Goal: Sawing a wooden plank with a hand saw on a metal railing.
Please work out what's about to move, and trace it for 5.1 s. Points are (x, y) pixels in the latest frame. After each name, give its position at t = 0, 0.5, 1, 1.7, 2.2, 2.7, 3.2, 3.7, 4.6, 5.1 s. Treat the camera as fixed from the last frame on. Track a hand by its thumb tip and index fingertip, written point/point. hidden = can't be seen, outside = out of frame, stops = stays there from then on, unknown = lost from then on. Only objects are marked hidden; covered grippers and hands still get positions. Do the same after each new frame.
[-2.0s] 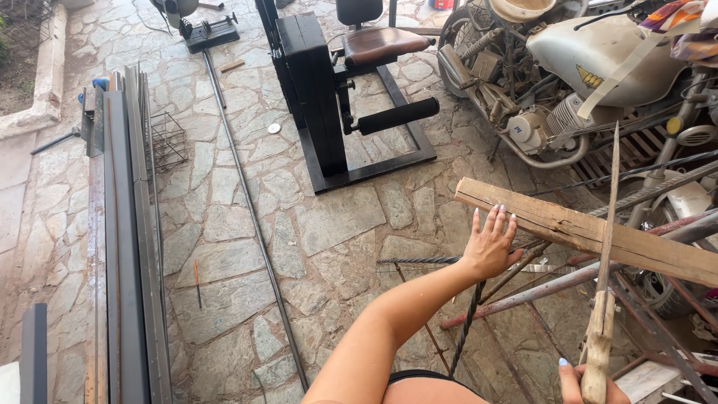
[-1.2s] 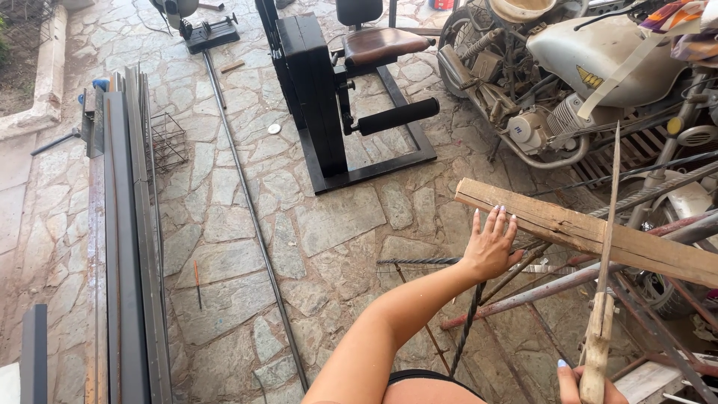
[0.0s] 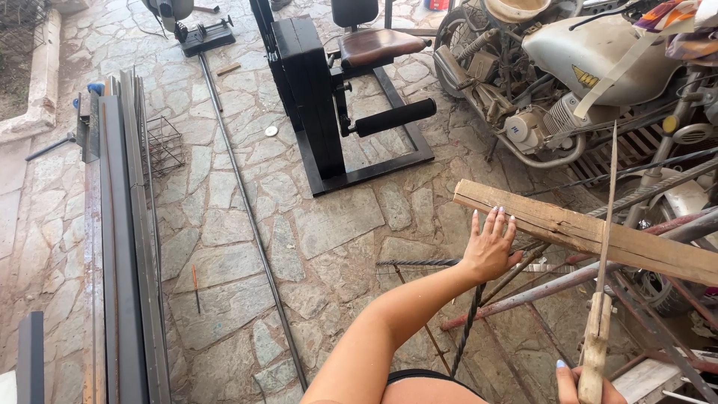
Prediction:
hand saw with wooden handle: (601, 273) (600, 273) (616, 275) (621, 285) (609, 304) (641, 314) (625, 317) (616, 278) (624, 281) (622, 259)
long wooden plank: (600, 237) (599, 235) (596, 237) (644, 247) (668, 258) (675, 264) (653, 261) (595, 248) (659, 259) (672, 261)
left hand: (525, 251)/(514, 217) (526, 251)/(514, 217) (519, 254)/(512, 220) (522, 252)/(513, 218) (528, 219)/(515, 202) (557, 244)/(529, 206) (526, 251)/(540, 208) (532, 254)/(537, 210) (520, 247)/(534, 209) (518, 247)/(535, 209)
right hand: (561, 368)/(566, 384) (560, 370)/(566, 382) (579, 364)/(582, 376) (599, 375)/(601, 392) (583, 395)/outside outside outside (609, 370)/(612, 387) (617, 369)/(615, 371) (590, 347)/(591, 357)

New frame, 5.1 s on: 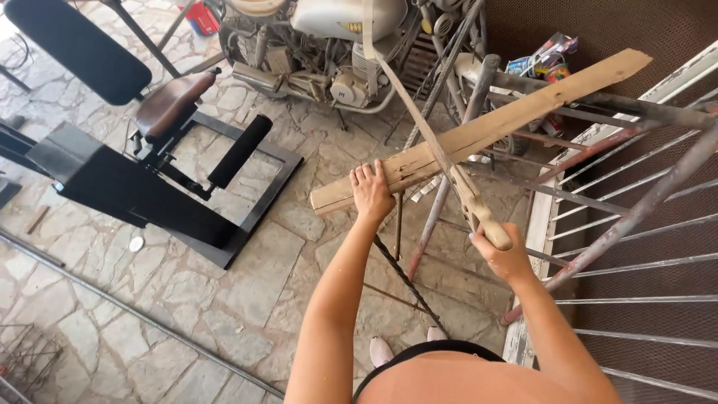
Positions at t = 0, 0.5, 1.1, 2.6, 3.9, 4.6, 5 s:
hand saw with wooden handle: (444, 162) (441, 156) (460, 184) (449, 168) (449, 170) (441, 176) (443, 167)
long wooden plank: (480, 132) (471, 135) (475, 134) (467, 140) stops
right hand: (471, 240)/(477, 247) (472, 229)/(477, 237) (489, 264)/(497, 262) (503, 218)/(492, 238) (502, 218)/(496, 242) (500, 234)/(494, 263) (506, 232)/(498, 249)

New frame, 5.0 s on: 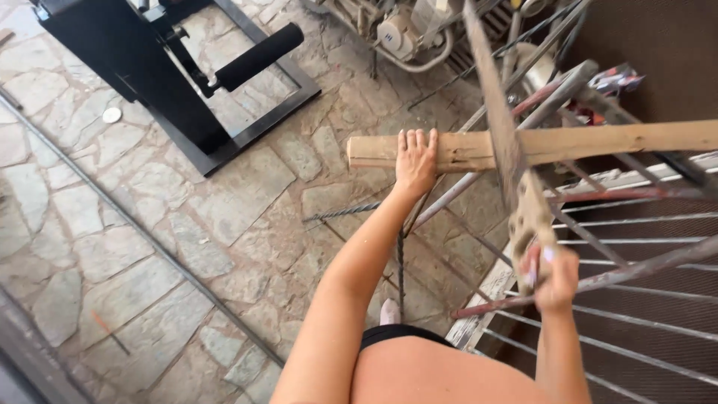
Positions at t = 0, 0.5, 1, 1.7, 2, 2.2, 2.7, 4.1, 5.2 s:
hand saw with wooden handle: (514, 166) (508, 173) (515, 192) (509, 151) (517, 183) (512, 167) (516, 167) (516, 205) (507, 136)
right hand: (553, 256)/(534, 269) (547, 269)/(527, 289) (551, 279)/(533, 298) (546, 220)/(527, 243) (552, 264)/(534, 280) (543, 248)/(526, 269) (544, 246)/(527, 269) (547, 287)/(531, 310) (543, 199)/(528, 219)

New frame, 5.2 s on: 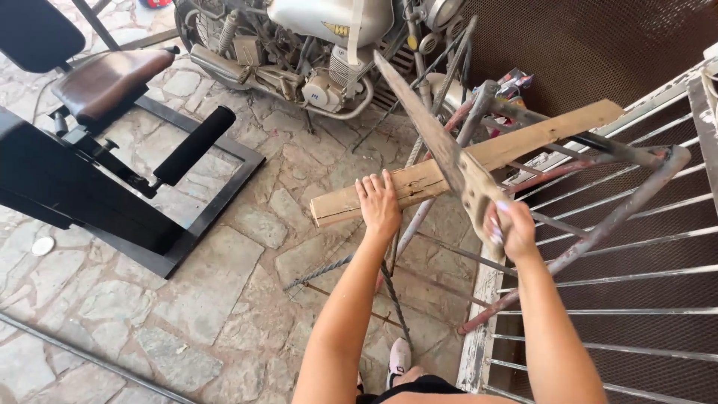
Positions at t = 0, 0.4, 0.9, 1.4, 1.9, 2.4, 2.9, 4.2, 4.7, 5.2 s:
hand saw with wooden handle: (451, 163) (477, 212) (470, 178) (477, 180) (469, 179) (474, 206) (469, 183) (526, 233) (643, 309) hidden
long wooden plank: (468, 160) (477, 169) (506, 175) (488, 178) (468, 176) (479, 178) (492, 173) (483, 189) (481, 192) (456, 147)
left hand: (391, 200)/(384, 173) (399, 214)/(385, 176) (393, 211)/(395, 171) (394, 205)/(392, 170) (402, 165)/(392, 176) (396, 171)/(397, 184) (397, 167)/(394, 185) (396, 164)/(393, 187) (400, 162)/(385, 186) (380, 162)/(376, 182)
right hand: (503, 208)/(498, 229) (533, 267)/(526, 292) (492, 251)/(490, 266) (516, 242)/(509, 255) (501, 247)/(498, 264) (522, 277)/(512, 288) (507, 256)/(499, 274) (577, 336)/(560, 342) outside unknown

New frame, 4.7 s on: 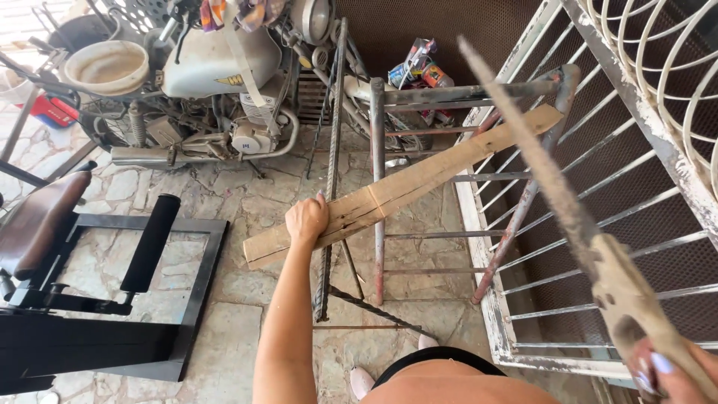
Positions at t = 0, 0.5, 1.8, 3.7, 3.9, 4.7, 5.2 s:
hand saw with wooden handle: (583, 238) hidden (392, 211) hidden (367, 179) (385, 200) (362, 187)
long wooden plank: (406, 186) (367, 154) (395, 160) (369, 185) (366, 183) (397, 163) (393, 160)
left hand: (320, 192)/(317, 219) (302, 199)/(309, 217) (309, 200)/(320, 215) (346, 213)/(323, 195) (334, 209)/(320, 190) (332, 216)/(322, 195) (330, 216)/(321, 198)

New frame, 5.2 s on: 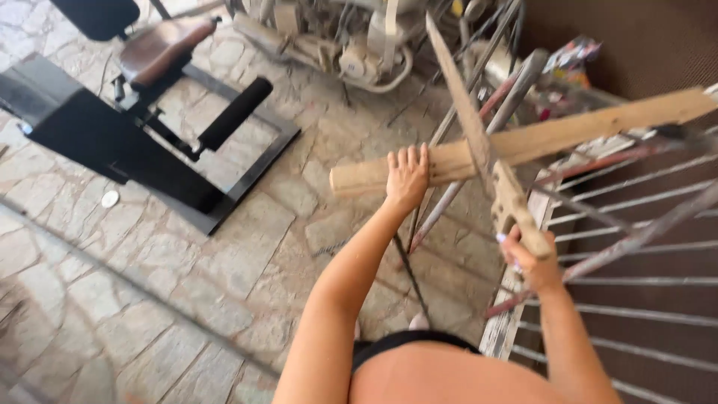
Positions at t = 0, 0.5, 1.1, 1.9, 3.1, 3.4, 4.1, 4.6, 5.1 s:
hand saw with wooden handle: (484, 155) (488, 173) (495, 184) (492, 185) (491, 184) (480, 150) (494, 184) (477, 164) (497, 197)
right hand: (508, 237)/(500, 222) (514, 253)/(508, 240) (506, 260)/(513, 279) (513, 270)/(515, 227) (515, 260)/(508, 254) (498, 238)/(497, 224) (515, 272)/(511, 263) (499, 232)/(497, 249) (518, 281)/(518, 269)

